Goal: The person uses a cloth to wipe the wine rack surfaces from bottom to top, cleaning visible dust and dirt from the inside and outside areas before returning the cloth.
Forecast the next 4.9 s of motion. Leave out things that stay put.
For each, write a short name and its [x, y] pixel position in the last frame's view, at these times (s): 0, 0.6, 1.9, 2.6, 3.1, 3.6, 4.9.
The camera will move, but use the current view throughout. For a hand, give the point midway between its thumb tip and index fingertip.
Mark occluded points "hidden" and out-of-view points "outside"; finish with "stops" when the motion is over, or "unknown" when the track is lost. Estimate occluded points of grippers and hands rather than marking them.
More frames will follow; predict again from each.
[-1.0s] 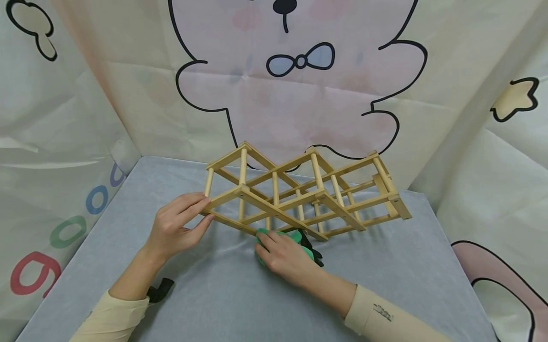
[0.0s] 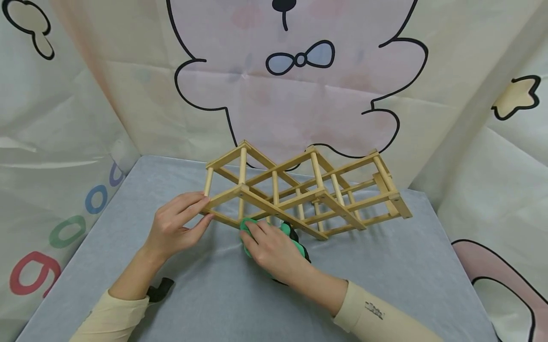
green cleaning cloth: [273, 243] [291, 246] [328, 250] [346, 247] [360, 248] [373, 256] [407, 251]
right hand: [248, 236] [268, 232] [320, 238] [341, 234] [358, 236] [370, 241] [412, 232]

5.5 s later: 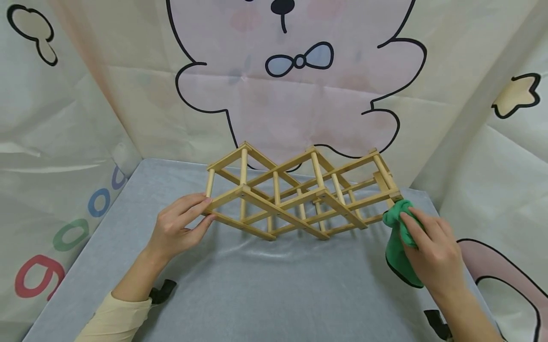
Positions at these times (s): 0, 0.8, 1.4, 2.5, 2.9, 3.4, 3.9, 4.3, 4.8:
green cleaning cloth: [402, 240] [388, 233] [369, 239] [339, 226] [332, 223] [301, 232] [286, 232] [263, 219] [272, 222]
right hand: [410, 222] [391, 215] [367, 223] [337, 212] [324, 212] [295, 223] [272, 224] [246, 214] [257, 217]

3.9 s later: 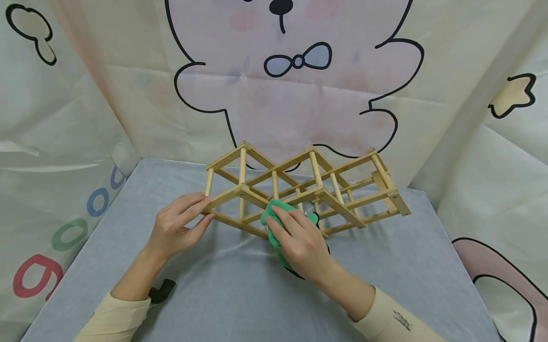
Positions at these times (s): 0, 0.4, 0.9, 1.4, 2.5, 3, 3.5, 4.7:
green cleaning cloth: [284, 231] [262, 218] [271, 221] [289, 234] [319, 230] [330, 232] [346, 245] [383, 239]
right hand: [271, 223] [245, 213] [256, 216] [278, 225] [311, 216] [324, 218] [341, 228] [383, 216]

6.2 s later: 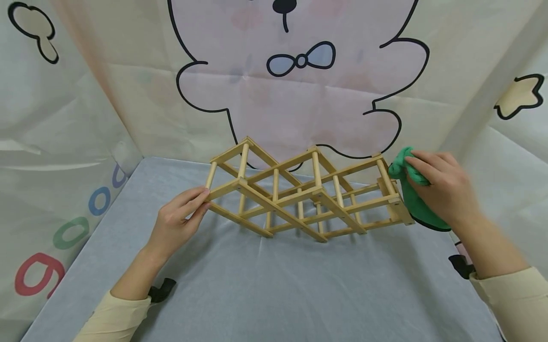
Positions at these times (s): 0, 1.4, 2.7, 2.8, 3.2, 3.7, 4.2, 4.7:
green cleaning cloth: [418, 188] [404, 188] [361, 158] [348, 162] [344, 167] [349, 170] [349, 172] [341, 156]
right hand: [414, 166] [398, 177] [353, 143] [341, 151] [331, 160] [334, 169] [334, 165] [333, 137]

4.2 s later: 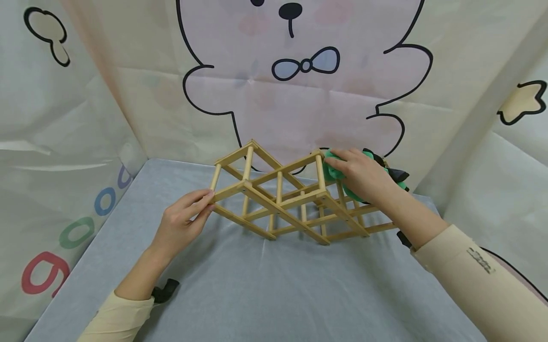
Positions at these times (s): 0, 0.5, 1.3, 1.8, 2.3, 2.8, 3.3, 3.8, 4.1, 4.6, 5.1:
green cleaning cloth: [353, 175] [345, 159] [280, 152] [282, 157] [282, 157] [291, 150] [345, 137] [405, 149] [430, 166] [448, 200] [451, 224]
left hand: [218, 203] [218, 203] [217, 202] [217, 202] [218, 202] [217, 201] [229, 188] [276, 185] [305, 189] [326, 191] [328, 191]
right hand: [338, 168] [337, 140] [267, 141] [269, 152] [268, 154] [277, 131] [335, 114] [395, 125] [422, 143] [445, 175] [451, 204]

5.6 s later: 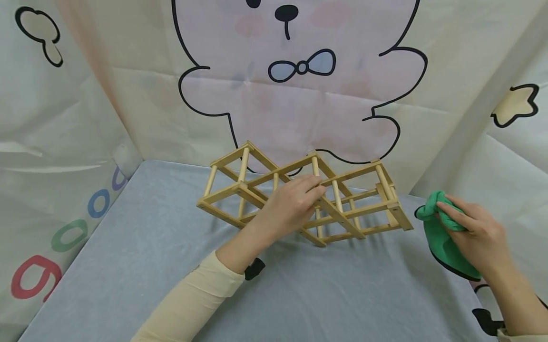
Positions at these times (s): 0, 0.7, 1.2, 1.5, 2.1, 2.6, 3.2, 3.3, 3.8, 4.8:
green cleaning cloth: [445, 235] [447, 240] [443, 250] [436, 257] [427, 268] [419, 277] [415, 261] [415, 259] [415, 239] [395, 245]
left hand: [324, 195] [307, 183] [297, 183] [295, 186] [298, 192] [298, 197] stops
right hand: [446, 215] [448, 219] [444, 229] [436, 238] [427, 252] [416, 263] [413, 244] [413, 242] [405, 219] [386, 229]

